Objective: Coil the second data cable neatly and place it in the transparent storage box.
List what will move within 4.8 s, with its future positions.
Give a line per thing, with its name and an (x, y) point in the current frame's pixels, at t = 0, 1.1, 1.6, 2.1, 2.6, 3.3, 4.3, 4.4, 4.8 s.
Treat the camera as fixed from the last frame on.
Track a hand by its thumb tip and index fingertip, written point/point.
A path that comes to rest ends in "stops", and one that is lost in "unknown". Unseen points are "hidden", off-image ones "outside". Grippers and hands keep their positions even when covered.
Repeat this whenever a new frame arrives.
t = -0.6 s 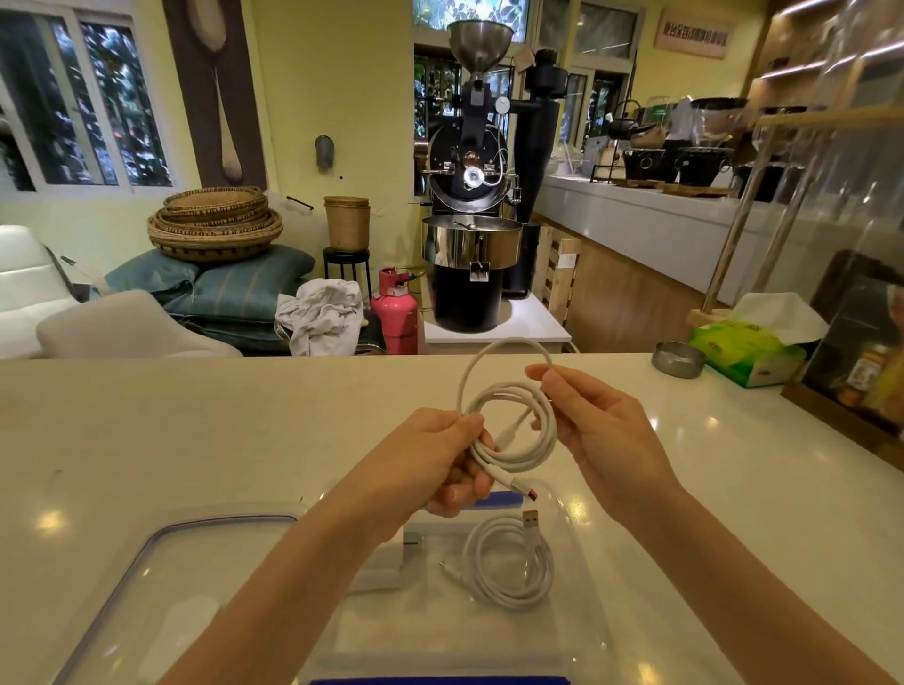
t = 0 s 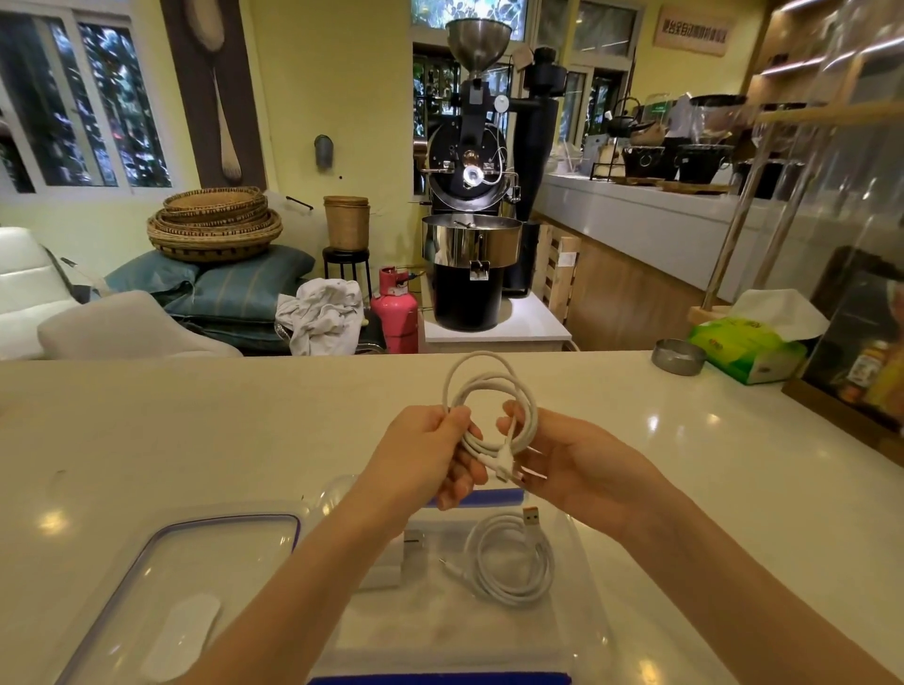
white data cable: (492, 410) (464, 386) (491, 388) (512, 398) (504, 411) (509, 411) (429, 569) (424, 584) (420, 600)
left hand: (467, 403)/(486, 442) (434, 377)/(460, 410) (474, 390)/(512, 419) (487, 402)/(527, 431) (497, 428)/(504, 402) (498, 420)/(505, 436) (420, 527)/(404, 529) (412, 538)/(397, 546) (391, 567)/(374, 566)
right hand: (504, 421)/(491, 418) (545, 453)/(541, 452) (528, 400)/(490, 403) (521, 415)/(507, 409) (517, 406)/(496, 413) (530, 396)/(520, 386) (413, 528)/(406, 515) (408, 548)/(403, 530) (420, 578)/(407, 560)

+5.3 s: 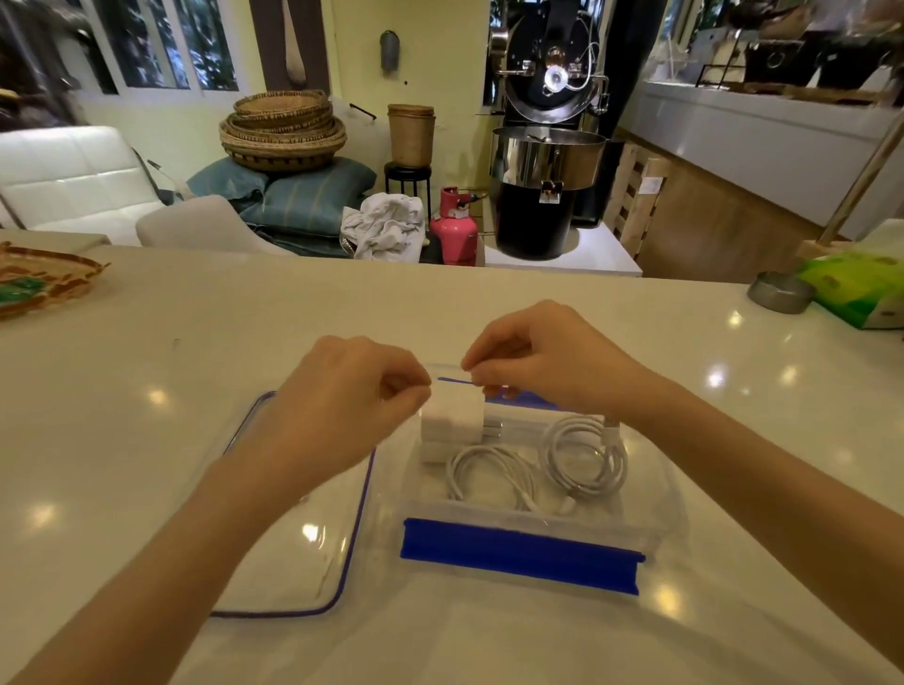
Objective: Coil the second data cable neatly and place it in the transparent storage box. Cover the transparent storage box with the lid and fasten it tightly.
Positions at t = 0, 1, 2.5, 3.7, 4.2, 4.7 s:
clear lid with blue seal: (294, 516) (261, 482) (557, 434) (542, 452) (543, 456) (545, 460)
left hand: (432, 384)/(443, 373) (179, 462)/(181, 467) (521, 518)/(536, 481) (493, 552)/(521, 475) (505, 543)/(516, 477) (515, 538)/(513, 470)
right hand: (473, 370)/(460, 370) (348, 359)/(349, 360) (653, 417)/(669, 382) (525, 359)/(532, 374) (522, 358)/(530, 390) (522, 359)/(531, 393)

